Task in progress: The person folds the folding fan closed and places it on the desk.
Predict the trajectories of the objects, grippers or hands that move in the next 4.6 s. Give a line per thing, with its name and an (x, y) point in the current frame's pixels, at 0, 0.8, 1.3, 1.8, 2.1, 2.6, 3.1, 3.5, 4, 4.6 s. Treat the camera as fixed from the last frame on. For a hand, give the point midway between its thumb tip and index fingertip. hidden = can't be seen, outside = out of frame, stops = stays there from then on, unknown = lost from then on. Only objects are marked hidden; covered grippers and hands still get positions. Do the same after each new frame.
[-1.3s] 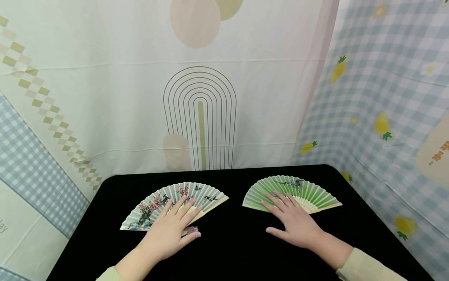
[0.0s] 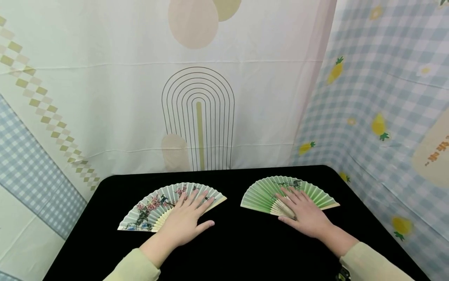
right hand: (279, 205) (287, 200) (294, 196) (299, 195) (303, 194) (311, 193) (317, 193) (319, 194) stops

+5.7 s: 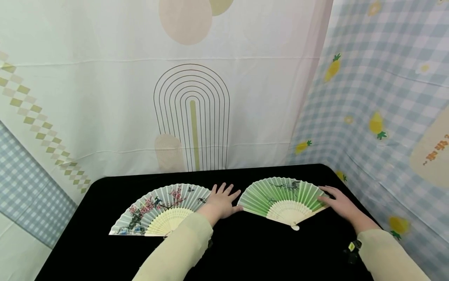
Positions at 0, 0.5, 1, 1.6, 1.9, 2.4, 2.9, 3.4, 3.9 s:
right hand: (319, 192) (321, 190) (323, 191) (328, 192) (330, 191) (330, 191) (329, 190) (329, 187) (329, 185)

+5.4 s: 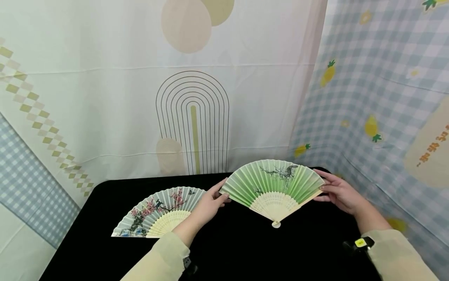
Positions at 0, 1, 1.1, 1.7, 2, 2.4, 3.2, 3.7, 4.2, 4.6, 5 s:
green folding fan: (274, 188) (266, 185) (266, 185) (264, 182) (263, 182) (263, 182) (263, 182) (262, 183) (261, 187) (260, 191) (261, 193)
left hand: (229, 185) (221, 184) (220, 184) (217, 183) (216, 183) (216, 183) (215, 183) (215, 183) (218, 183) (222, 185) (222, 185)
right hand: (318, 179) (312, 179) (313, 179) (314, 178) (313, 179) (312, 178) (310, 177) (308, 177) (303, 177) (300, 178) (299, 179)

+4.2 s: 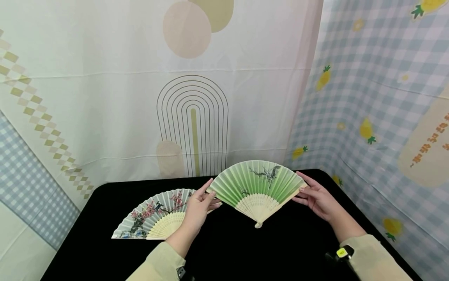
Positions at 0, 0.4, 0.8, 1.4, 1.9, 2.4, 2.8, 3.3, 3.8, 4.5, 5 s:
green folding fan: (257, 189) (257, 193) (257, 194) (256, 196) (256, 197) (254, 200) (252, 199) (250, 200) (250, 198) (250, 201) (250, 202)
right hand: (299, 179) (296, 180) (295, 180) (292, 180) (289, 181) (285, 181) (282, 181) (281, 180) (281, 180) (279, 180) (277, 181)

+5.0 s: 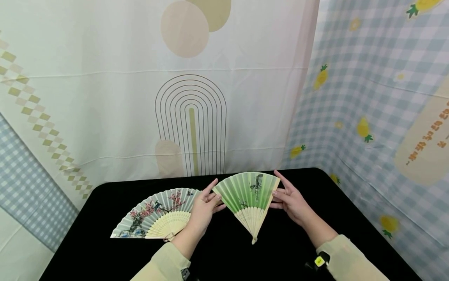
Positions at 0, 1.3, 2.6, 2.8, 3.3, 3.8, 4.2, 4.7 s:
green folding fan: (248, 201) (245, 202) (245, 208) (244, 208) (244, 210) (244, 211) stops
left hand: (221, 187) (222, 186) (225, 187) (225, 187) (227, 188) (229, 188) stops
right hand: (275, 180) (269, 180) (263, 182) (261, 183) (260, 184) (257, 186) stops

